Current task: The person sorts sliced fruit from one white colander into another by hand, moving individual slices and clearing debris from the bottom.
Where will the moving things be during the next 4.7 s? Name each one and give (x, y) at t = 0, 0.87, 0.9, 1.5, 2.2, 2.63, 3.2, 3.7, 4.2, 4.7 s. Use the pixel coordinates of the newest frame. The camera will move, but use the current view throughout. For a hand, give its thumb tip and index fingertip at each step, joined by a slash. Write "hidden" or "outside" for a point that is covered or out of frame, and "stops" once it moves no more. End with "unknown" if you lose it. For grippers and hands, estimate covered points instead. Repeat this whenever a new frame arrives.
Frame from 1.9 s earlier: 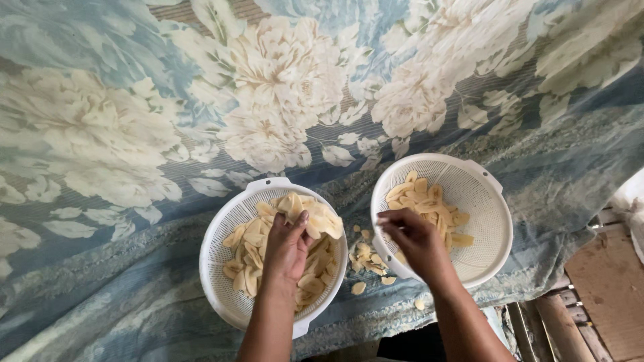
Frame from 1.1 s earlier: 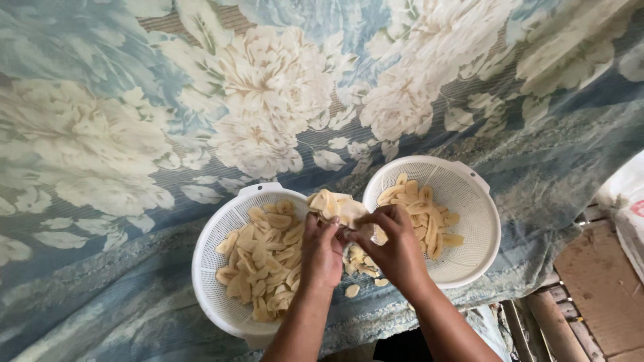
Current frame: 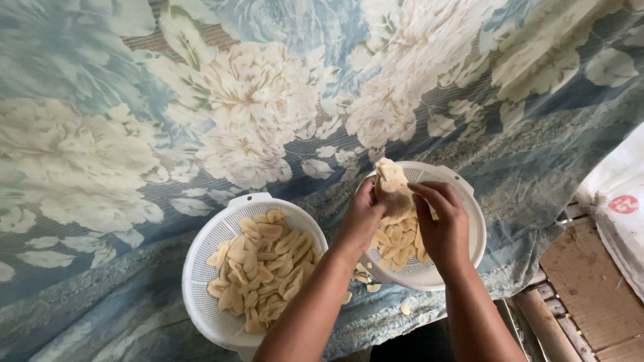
bunch of banana slices: (392, 187) (369, 181) (371, 179) (386, 194) (379, 207) (376, 225) (371, 211) (356, 206) (344, 200) (350, 203)
left hand: (397, 199)/(393, 178) (373, 191)/(365, 177) (373, 189)/(363, 173) (388, 197)/(389, 185) (374, 218)/(379, 201) (373, 228)/(376, 213) (358, 214)/(371, 204) (346, 206)/(351, 193) (335, 205)/(332, 189) (339, 213)/(346, 198)
right hand: (414, 199)/(411, 185) (417, 192)/(413, 177) (414, 194)/(412, 179) (404, 203)/(401, 187) (411, 215)/(414, 206) (391, 216)/(386, 206) (375, 228)/(376, 210) (404, 213)/(404, 202) (369, 236)/(376, 214) (367, 224)/(371, 205)

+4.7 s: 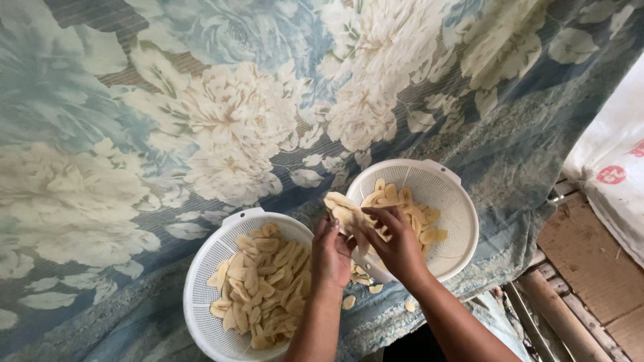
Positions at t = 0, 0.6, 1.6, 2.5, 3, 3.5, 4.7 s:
bunch of banana slices: (345, 211) (350, 213) (359, 213) (378, 209) (377, 219) (376, 215) (375, 212)
left hand: (335, 222)/(340, 207) (338, 221)/(342, 207) (364, 223)/(358, 210) (379, 222)/(379, 213) (374, 222)/(371, 210) (374, 218)/(380, 212) (365, 210)/(375, 204)
right hand: (363, 230)/(365, 211) (376, 229)/(382, 224) (389, 231)/(388, 216) (394, 226)/(388, 208) (398, 222)/(394, 207) (385, 229)/(381, 214) (433, 206)/(429, 198)

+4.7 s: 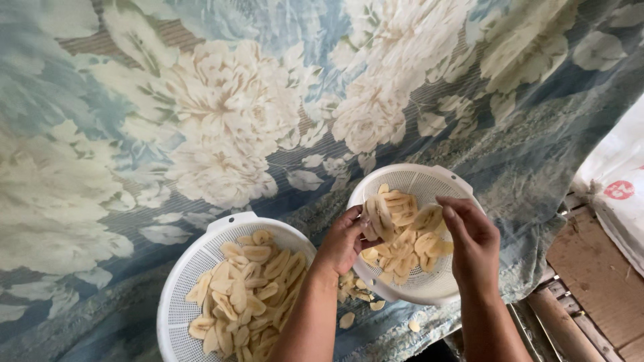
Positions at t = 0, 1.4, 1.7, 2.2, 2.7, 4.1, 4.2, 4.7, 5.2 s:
bunch of banana slices: hidden hidden hidden hidden (280, 257) (343, 228) (340, 228) (342, 224) (344, 236)
left hand: (366, 215)/(377, 208) (379, 226)/(383, 222) (346, 214)/(343, 201) (288, 276)/(274, 254) (290, 267)/(280, 249) (337, 237)/(344, 220) (336, 238)/(343, 220) (341, 257)/(347, 223) (333, 235)/(345, 224)
right hand: (444, 213)/(439, 203) (395, 229)/(394, 215) (411, 220)/(408, 211) (416, 219)/(411, 213) (393, 236)/(388, 230) (362, 237)/(365, 232) (382, 229)/(383, 225) (342, 251)/(350, 242) (380, 226)/(383, 212)

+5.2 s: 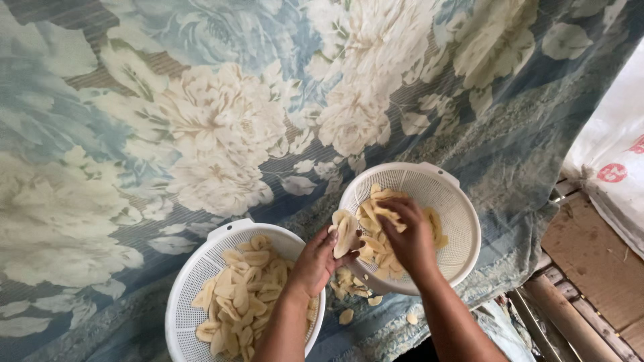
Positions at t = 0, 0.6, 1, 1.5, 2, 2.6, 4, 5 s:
bunch of banana slices: (344, 231) (354, 219) (387, 213) (363, 216) (368, 219) hidden hidden hidden
bunch of banana slices: hidden hidden hidden hidden hidden hidden (286, 271) (372, 223)
left hand: (333, 231)/(345, 220) (347, 227)/(357, 220) (373, 220)/(383, 216) (363, 219)/(362, 207) (362, 215)/(364, 204) (301, 283)/(294, 277) (289, 276)/(288, 260) (357, 239)/(357, 224)
right hand: (377, 219)/(379, 205) (406, 206)/(409, 187) (405, 207)/(403, 196) (400, 209)/(397, 196) (375, 226)/(371, 216) (388, 217)/(385, 209) (371, 235)/(366, 228) (388, 220)/(383, 207)

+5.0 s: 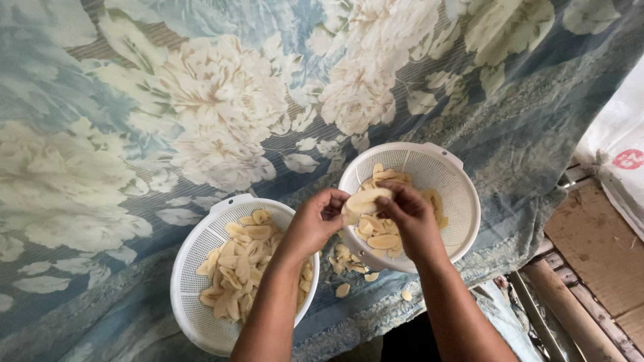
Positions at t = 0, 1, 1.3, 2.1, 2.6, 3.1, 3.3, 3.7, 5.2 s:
bunch of banana slices: hidden (259, 221) (267, 225) (272, 216) (334, 199) (333, 199) stops
left hand: (350, 216)/(352, 202) (259, 230)/(256, 214) (267, 231)/(261, 216) (272, 214)/(274, 210) (334, 208)/(338, 194) (329, 205)/(338, 190) (326, 205)/(329, 188) (327, 206)/(328, 187) (327, 204)/(334, 192)
right hand: (383, 199)/(379, 187) (390, 195)/(387, 189) (387, 198)/(384, 191) (358, 217)/(353, 210) (346, 221)/(349, 206) (346, 223)/(351, 215) (377, 203)/(378, 198) (345, 217)/(349, 205) (386, 200)/(385, 194)

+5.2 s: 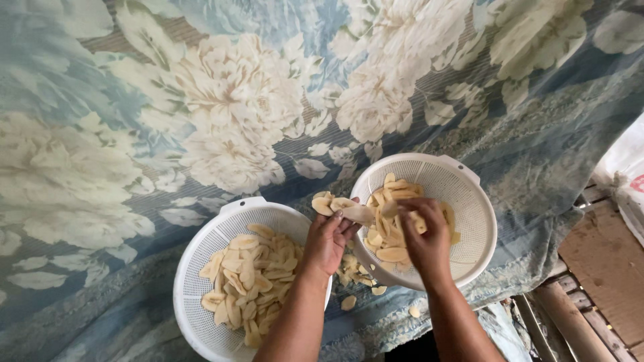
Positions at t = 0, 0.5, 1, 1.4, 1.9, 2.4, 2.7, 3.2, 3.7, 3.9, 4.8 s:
bunch of banana slices: (340, 207) (341, 209) (342, 208) (342, 207) (347, 208) (354, 211) (354, 213) (358, 217) (356, 212) (360, 214) hidden
left hand: (339, 213)/(346, 201) (340, 211)/(351, 204) (331, 208)/(348, 202) (336, 209)/(352, 201) (346, 213)/(357, 201) (343, 213)/(357, 210) (351, 216)/(358, 209) (345, 211)/(351, 206) (352, 214)/(360, 206) (355, 216)/(364, 210) (400, 219)/(392, 200)
right hand: (401, 211)/(399, 205) (369, 225)/(370, 212) (401, 209)/(402, 204) (365, 220)/(370, 213) (386, 208)/(391, 194) (369, 220)/(372, 214) (373, 224)/(372, 215) (384, 224)/(380, 216) (368, 231)/(365, 212) (375, 222)/(373, 210) (420, 202)/(412, 186)

